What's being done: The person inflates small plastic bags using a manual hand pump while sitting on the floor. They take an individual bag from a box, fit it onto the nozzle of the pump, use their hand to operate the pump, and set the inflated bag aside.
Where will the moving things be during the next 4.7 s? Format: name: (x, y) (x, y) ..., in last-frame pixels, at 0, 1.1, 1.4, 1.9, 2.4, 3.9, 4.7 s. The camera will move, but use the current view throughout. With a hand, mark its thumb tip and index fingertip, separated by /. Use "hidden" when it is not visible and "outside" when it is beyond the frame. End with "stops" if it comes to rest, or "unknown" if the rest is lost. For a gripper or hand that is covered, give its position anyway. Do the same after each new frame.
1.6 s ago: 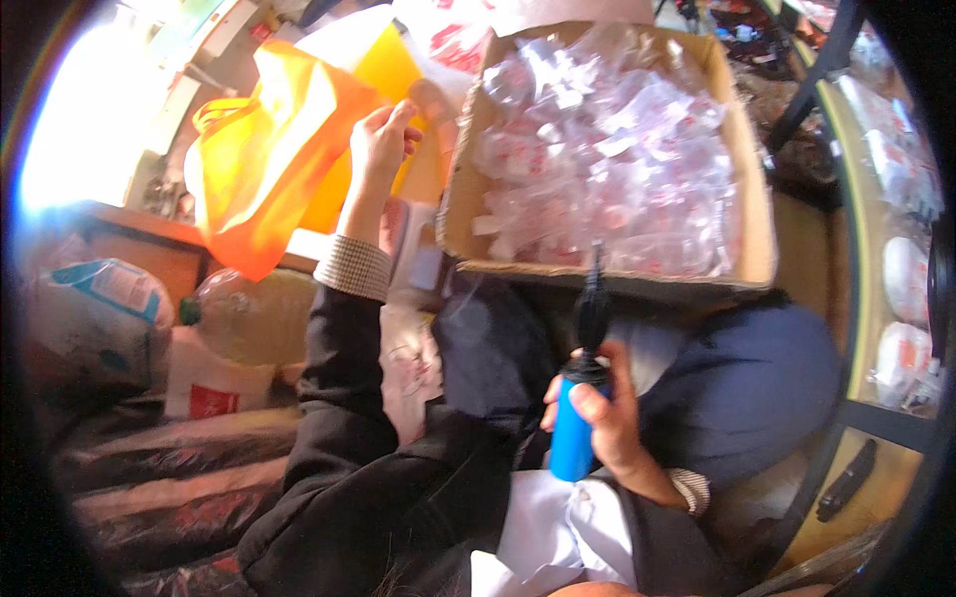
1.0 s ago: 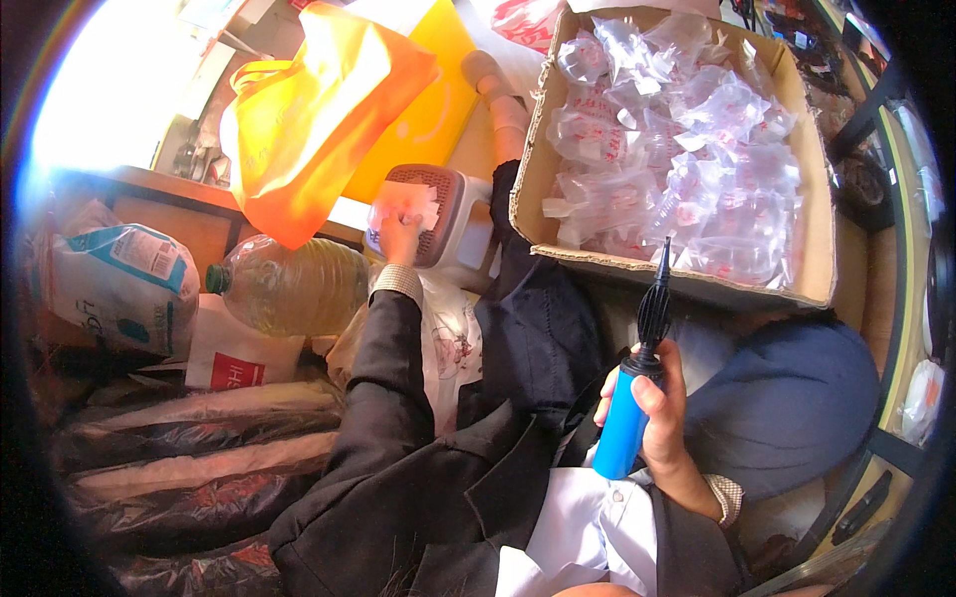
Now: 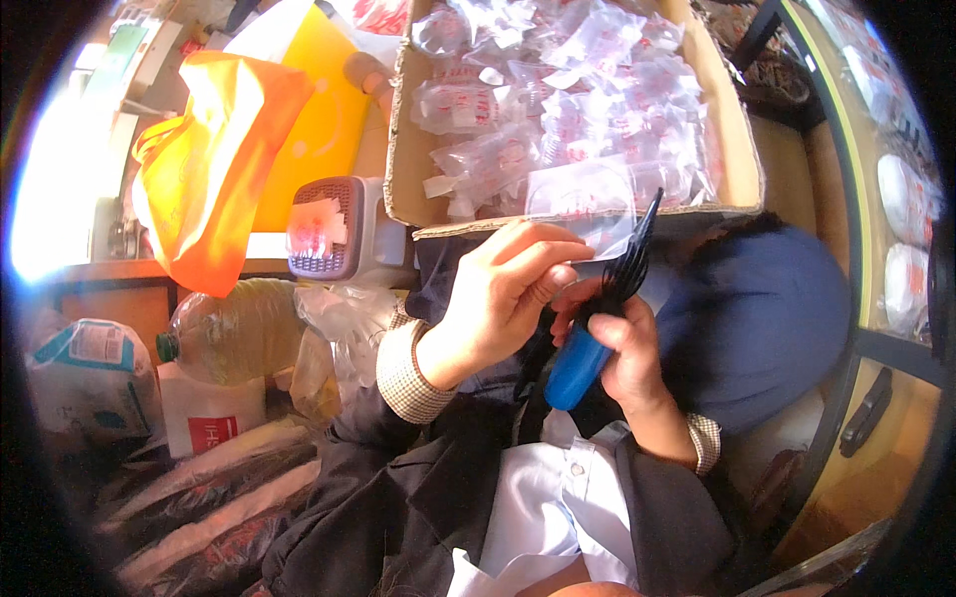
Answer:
blue and black hand pump: (600, 321) (614, 319) (619, 317) (619, 315) (586, 348) hidden (518, 347)
clear plastic air bag with red print: (583, 209) (576, 221) (580, 225) (580, 217) (547, 165) (640, 267) (325, 126)
left hand: (574, 268)/(578, 252) (579, 295)/(576, 285) (556, 292)/(547, 265) (586, 304)/(584, 271) (549, 237)/(546, 233) (603, 332)/(610, 339) (392, 188)/(414, 206)
right hand: (600, 319)/(577, 293) (596, 300)/(586, 302) (596, 298)/(589, 294) (600, 299)/(592, 291) (578, 325)/(563, 335) (621, 304)/(595, 277) (518, 369)/(513, 356)

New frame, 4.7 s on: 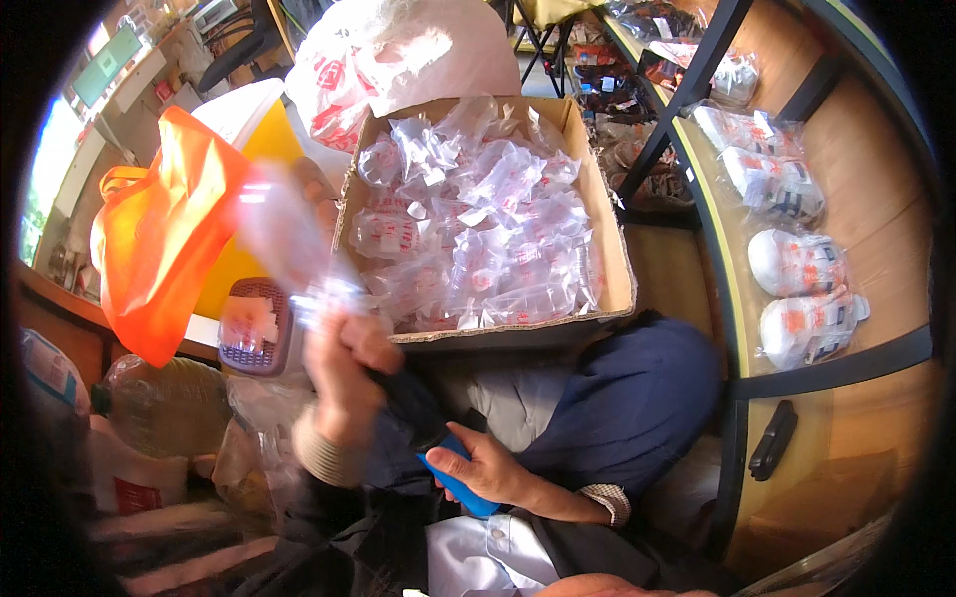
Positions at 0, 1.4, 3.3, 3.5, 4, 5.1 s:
blue and black hand pump: (433, 437) (443, 443) (450, 448) (447, 448) (451, 448) (503, 427)
clear plastic air bag with red print: (287, 239) (363, 274) (384, 271) stops
clear plastic air bag with red print: hidden hidden hidden hidden (227, 313) (493, 389)
left hand: (333, 301)/(349, 318) (365, 328)/(387, 353) (267, 330)/(251, 331) (260, 329)/(250, 333) (223, 310)/(227, 310) (474, 407)/(471, 402)
right hand: (434, 455)/(429, 450) (441, 456)/(434, 433) (440, 462)/(439, 434) (441, 461)/(439, 435) (442, 461)/(440, 440) (503, 416)/(473, 416)

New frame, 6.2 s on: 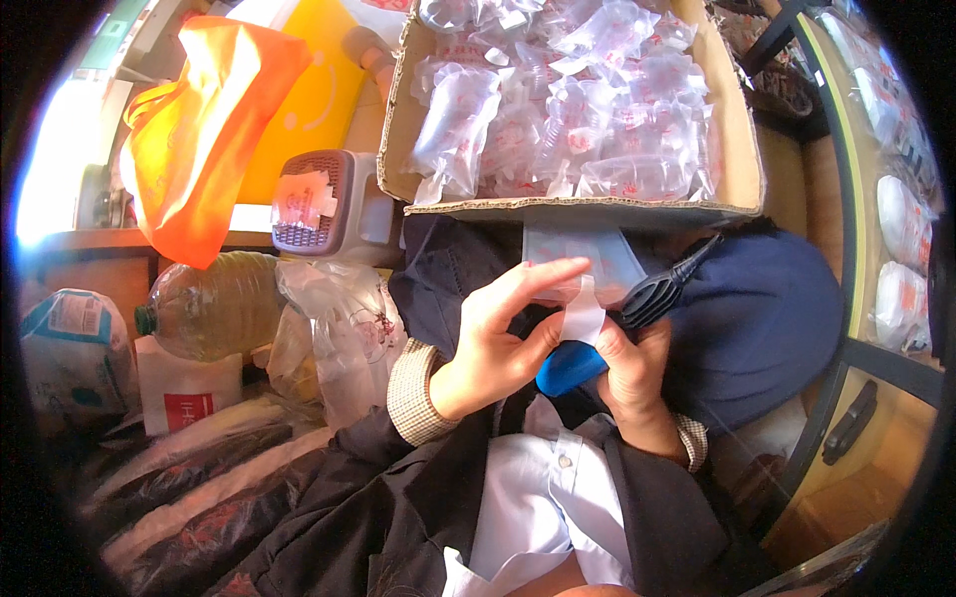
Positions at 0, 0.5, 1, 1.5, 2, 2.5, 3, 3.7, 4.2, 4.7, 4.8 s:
blue and black hand pump: (612, 328) (571, 360) (566, 367) (557, 374) (548, 361) (537, 345) (523, 358) (535, 393) (539, 404) (531, 386) (534, 383)
clear plastic air bag with red print: (580, 266) (542, 217) (526, 237) (538, 242) (664, 254) (434, 113) (392, 117) (388, 57) (504, 55) stops
left hand: (576, 312)/(580, 265) (534, 237)/(542, 227) (539, 284)/(575, 264) (558, 257)/(580, 282) (638, 343)/(631, 355) (427, 193)/(467, 227) (388, 169)/(433, 209) (402, 120)/(436, 153) (364, 77)/(384, 93) (318, 196)/(309, 195) (324, 202)/(313, 202)
right hand: (595, 318)/(594, 303) (579, 352)/(544, 355) (576, 332)/(544, 357) (545, 339)/(534, 317) (677, 301)/(654, 286) (553, 337)/(533, 306) (535, 350)/(513, 362) (527, 409)/(512, 384) (541, 438)/(519, 410) (555, 410)/(511, 384) (556, 404)/(513, 379)

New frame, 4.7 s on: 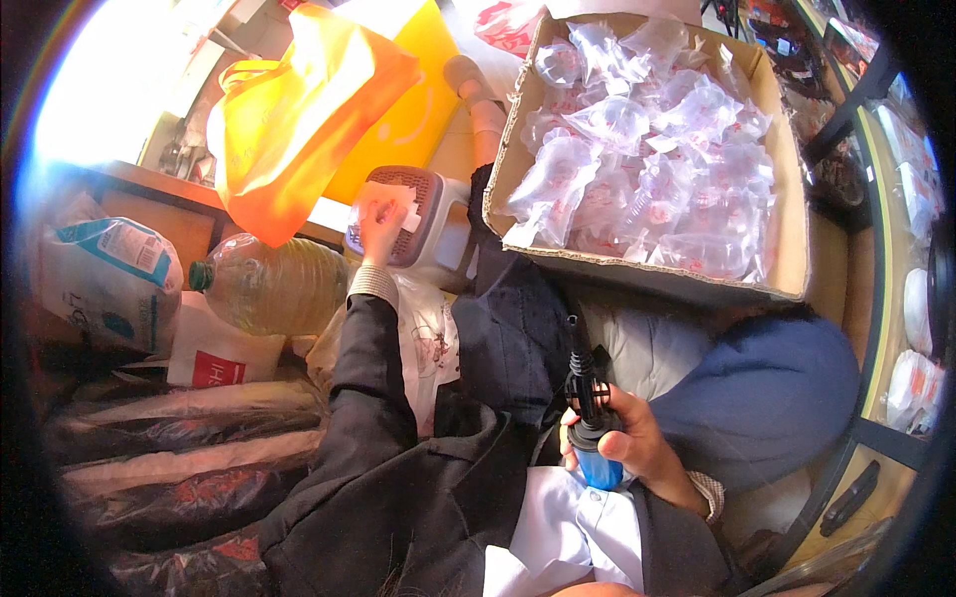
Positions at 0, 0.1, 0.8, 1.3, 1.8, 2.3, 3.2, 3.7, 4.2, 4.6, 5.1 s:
blue and black hand pump: (590, 421) (593, 419) (594, 404) (640, 417) (646, 394) (652, 392) (647, 393) (617, 410) (621, 414) (608, 420) (605, 401)
clear plastic air bag with red print: hidden hidden (380, 208) (690, 341) (656, 335) (648, 343) (624, 307) (599, 292) (631, 303) (635, 325) (670, 340)
left hand: (405, 208)/(396, 205) (410, 215)/(398, 212) (366, 203)/(371, 209) (617, 351)/(615, 361) (623, 330)/(620, 334) (636, 357)/(623, 353) (620, 320)/(621, 316) (608, 313)/(627, 307) (627, 367)/(634, 346) (661, 345)/(664, 364) (612, 305)/(627, 321)
right hand: (608, 444)/(570, 416) (610, 439)/(572, 413) (600, 422)/(578, 400) (624, 419)/(600, 396) (646, 387)/(615, 352) (640, 374)/(629, 369) (620, 382)/(619, 377) (641, 377)/(599, 411) (667, 377)/(604, 404) (678, 386)/(631, 333) (787, 392)/(781, 347)

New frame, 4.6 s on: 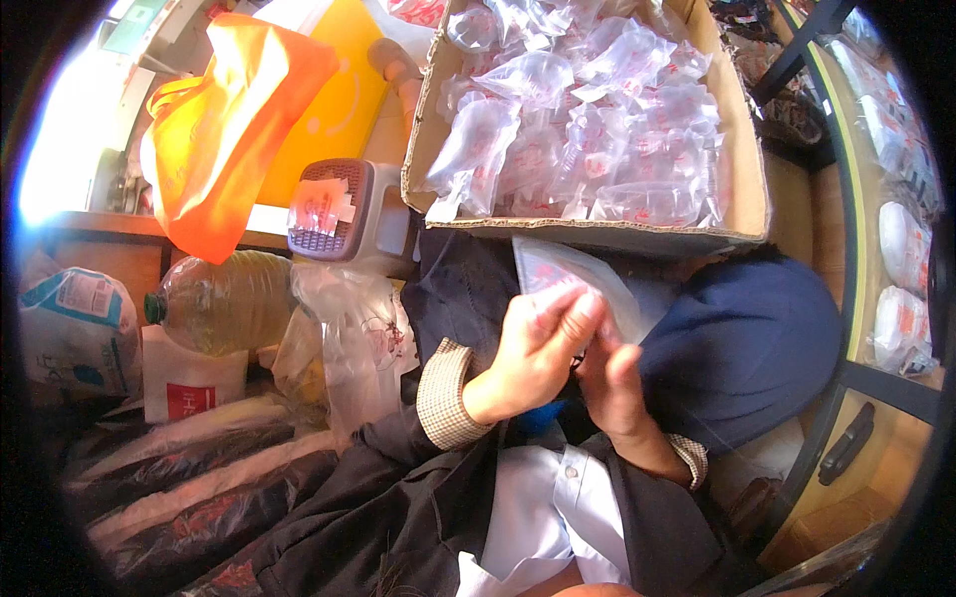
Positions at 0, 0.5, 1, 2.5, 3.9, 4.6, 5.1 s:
blue and black hand pump: (559, 394) (551, 374) (521, 370) (550, 371) (557, 353) stops
clear plastic air bag with red print: (580, 287) (619, 298) (337, 115) (550, 190) stops
left hand: (602, 307)/(611, 326) (542, 270)/(562, 285) (374, 159)/(398, 181) (493, 180)/(480, 124) (337, 204)/(330, 211) (338, 208)/(332, 212) (300, 189)/(299, 193)
right hand: (629, 347)/(572, 296) (756, 342)/(741, 293) (516, 386)/(513, 384) (535, 399)/(534, 367) (556, 362)/(544, 335) stops

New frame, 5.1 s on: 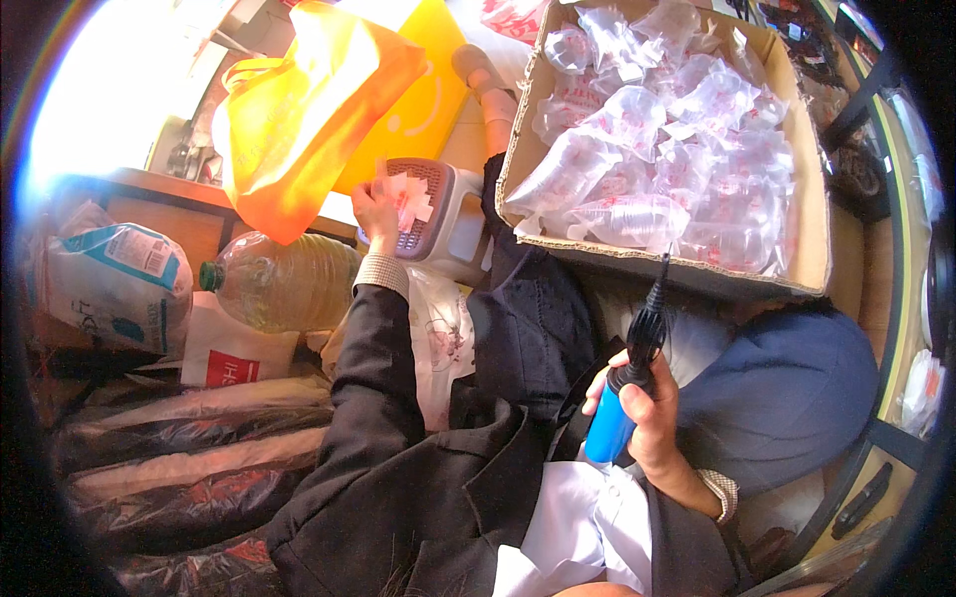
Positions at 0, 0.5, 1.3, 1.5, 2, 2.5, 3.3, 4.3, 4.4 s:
blue and black hand pump: (627, 378) (668, 375) (690, 374) (687, 373) (645, 389) (632, 391) (617, 406) (585, 390) (597, 383)
clear plastic air bag with red print: (391, 191) (659, 231) (677, 273) (675, 266) (664, 238) (651, 241) (648, 270) (440, 137) (515, 146)
left hand: (376, 182)/(373, 186) (628, 283)/(621, 272) (668, 347)/(669, 333) (667, 339)/(668, 334) (654, 288)/(654, 285) (642, 290)/(649, 285) (651, 308)/(657, 338) (473, 185)/(497, 203) (508, 204)/(533, 228)
right hand: (621, 385)/(616, 363) (661, 365)/(650, 322) (685, 356)/(675, 355) (684, 347)/(671, 352) (657, 378)/(627, 373) (654, 365)/(616, 380) (636, 372)/(637, 314) (579, 398)/(573, 396) (582, 395)/(574, 393)

